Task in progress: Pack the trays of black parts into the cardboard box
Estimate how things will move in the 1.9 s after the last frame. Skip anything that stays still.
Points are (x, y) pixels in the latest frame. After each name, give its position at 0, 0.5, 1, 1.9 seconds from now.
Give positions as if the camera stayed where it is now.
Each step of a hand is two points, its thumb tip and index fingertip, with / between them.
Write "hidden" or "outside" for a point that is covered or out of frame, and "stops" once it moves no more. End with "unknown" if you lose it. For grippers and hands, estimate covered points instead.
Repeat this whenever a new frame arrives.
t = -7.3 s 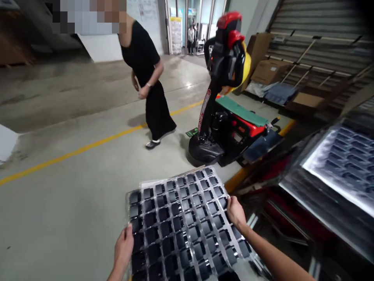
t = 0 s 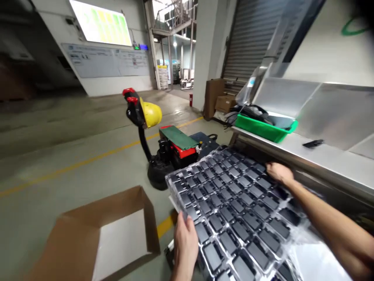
clear plastic tray of black parts: (237, 215) (203, 228) (80, 243) (96, 237)
left hand: (188, 215)/(182, 211) (125, 237)/(128, 227) (7, 248)/(23, 239) (55, 252)/(58, 251)

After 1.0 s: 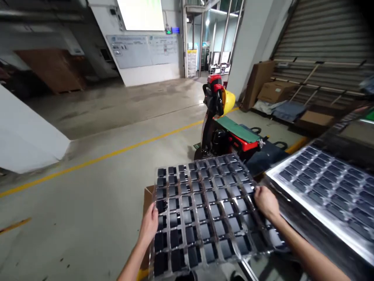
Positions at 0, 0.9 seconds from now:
clear plastic tray of black parts: (207, 212) (178, 208)
left hand: (155, 206)/(156, 201) (151, 214)/(150, 213)
right hand: (256, 185)/(256, 190) (212, 198)/(212, 199)

